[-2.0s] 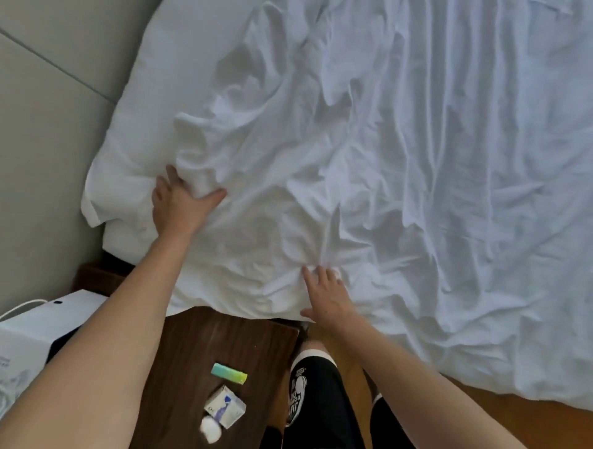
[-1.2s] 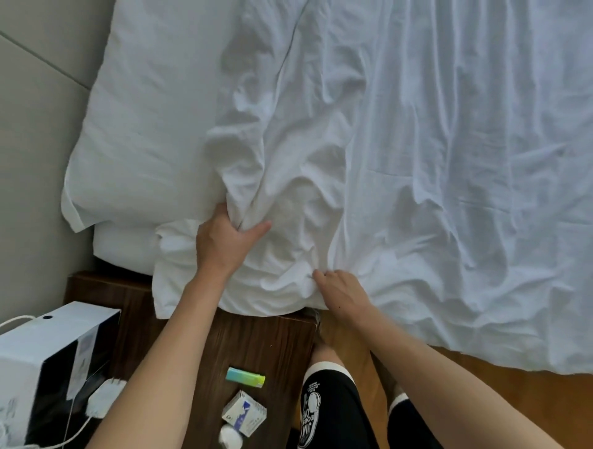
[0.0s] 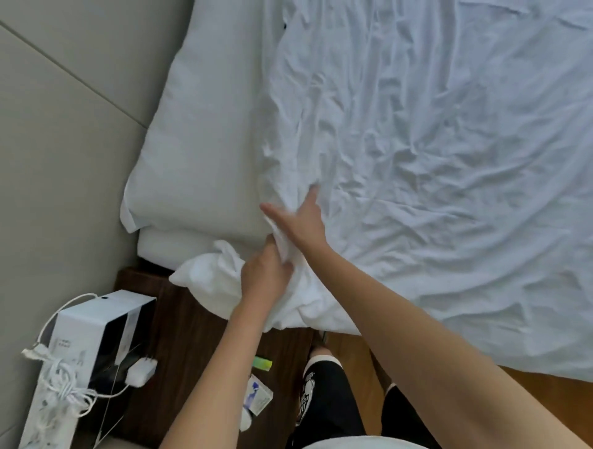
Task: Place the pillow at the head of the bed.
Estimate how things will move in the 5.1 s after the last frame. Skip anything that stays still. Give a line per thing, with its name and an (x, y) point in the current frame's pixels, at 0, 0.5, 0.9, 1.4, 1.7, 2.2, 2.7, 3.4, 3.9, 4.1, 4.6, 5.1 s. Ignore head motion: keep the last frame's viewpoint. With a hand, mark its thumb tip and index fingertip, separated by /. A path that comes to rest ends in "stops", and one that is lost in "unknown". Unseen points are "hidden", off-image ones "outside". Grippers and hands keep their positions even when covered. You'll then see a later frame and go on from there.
white duvet: (435, 176) (503, 175) outside outside outside outside outside outside outside outside (440, 103) (440, 103)
left hand: (289, 256)/(277, 242) (336, 286)/(314, 248) (373, 304)/(369, 295) outside outside outside outside outside outside outside outside outside
right hand: (263, 202)/(315, 184) (351, 220)/(350, 217) (446, 234)/(433, 224) outside outside outside outside outside outside outside outside outside

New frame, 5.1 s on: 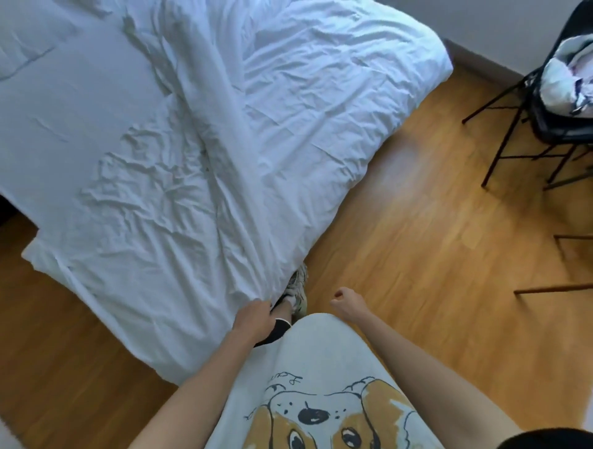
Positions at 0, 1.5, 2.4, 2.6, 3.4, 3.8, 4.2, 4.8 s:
left hand: (270, 311)/(269, 307) (491, 61)/(485, 66) outside outside outside outside outside outside
right hand: (333, 300)/(336, 295) (524, 69)/(519, 76) outside outside outside outside outside outside

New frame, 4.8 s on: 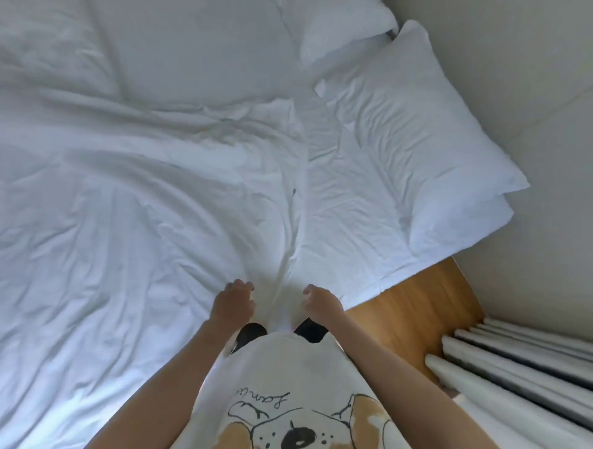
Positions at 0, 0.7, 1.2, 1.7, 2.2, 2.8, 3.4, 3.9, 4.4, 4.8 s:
white duvet: (111, 241) (111, 241) (205, 183) (128, 223) (47, 257) (35, 293) outside outside outside outside
left hand: (250, 295)/(251, 283) (269, 150)/(256, 125) (262, 160)/(248, 140) (233, 166)/(204, 155) (146, 289)/(103, 271) (61, 440)/(16, 434) outside outside outside outside
right hand: (307, 301)/(305, 292) (285, 147)/(310, 139) (256, 147)/(272, 141) (238, 209)/(242, 207) (201, 354)/(183, 344) (138, 432)/(123, 422) outside outside outside outside

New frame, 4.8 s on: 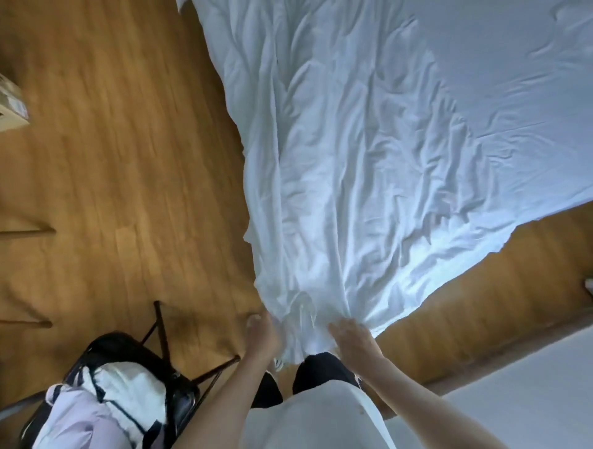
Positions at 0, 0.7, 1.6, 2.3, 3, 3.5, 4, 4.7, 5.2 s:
white duvet: (352, 153) (353, 133) (353, 133) (353, 133) (301, 102) (278, 72) (275, 50) outside outside
left hand: (282, 326)/(279, 314) (239, 274)/(235, 261) (134, 70)/(139, 69) outside (250, 12)/(251, 11) outside (195, 14)/(207, 20) outside outside
right hand: (339, 344)/(334, 330) (307, 269)/(309, 262) (217, 93)/(223, 98) (234, 24)/(258, 17) (262, 57)/(273, 53) (199, 52)/(212, 45) (212, 35)/(217, 39) outside outside

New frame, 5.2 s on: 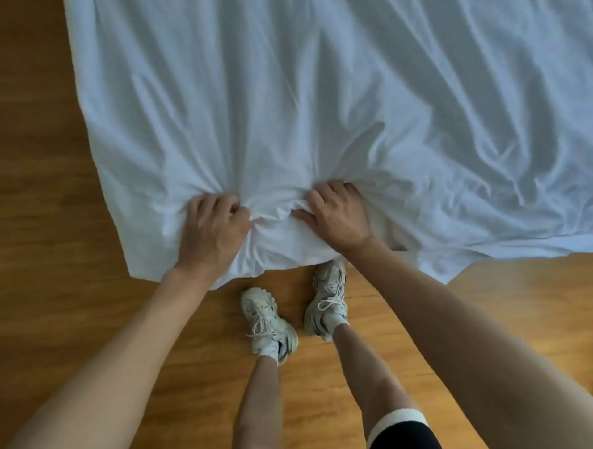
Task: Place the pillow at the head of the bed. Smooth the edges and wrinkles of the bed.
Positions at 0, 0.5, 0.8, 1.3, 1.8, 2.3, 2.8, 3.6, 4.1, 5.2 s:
white duvet: (352, 116) (338, 112) (322, 124) (317, 108) (313, 94) (343, 20) outside outside outside outside
left hand: (247, 214)/(233, 217) (166, 221)/(148, 226) (157, 213)/(120, 202) (124, 210)/(98, 190) (217, 156)/(210, 117) (222, 148)/(219, 112) outside outside outside outside
right hand: (294, 204)/(317, 202) (238, 227)/(259, 232) (238, 236)/(253, 205) (217, 229)/(236, 188) (303, 123)/(341, 101) (303, 116)/(340, 109) outside outside outside outside

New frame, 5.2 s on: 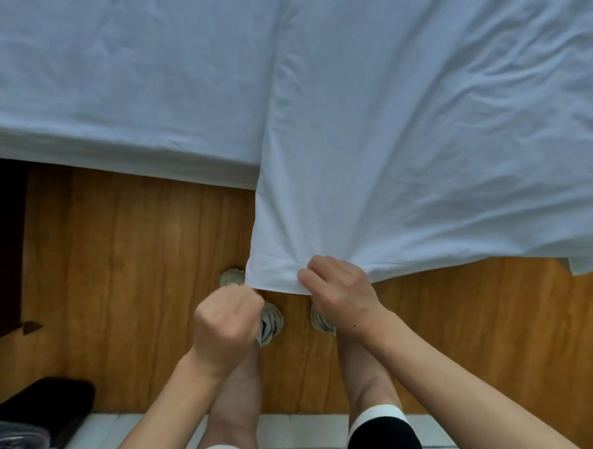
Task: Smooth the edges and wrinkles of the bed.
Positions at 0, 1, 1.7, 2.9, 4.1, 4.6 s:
white duvet: (435, 130) (516, 109) (564, 83) outside outside outside
left hand: (246, 286)/(250, 313) (532, 107)/(532, 60) (506, 104)/(494, 66) outside outside outside
right hand: (325, 270)/(310, 281) (546, 113)/(583, 83) (591, 133)/outside outside outside outside

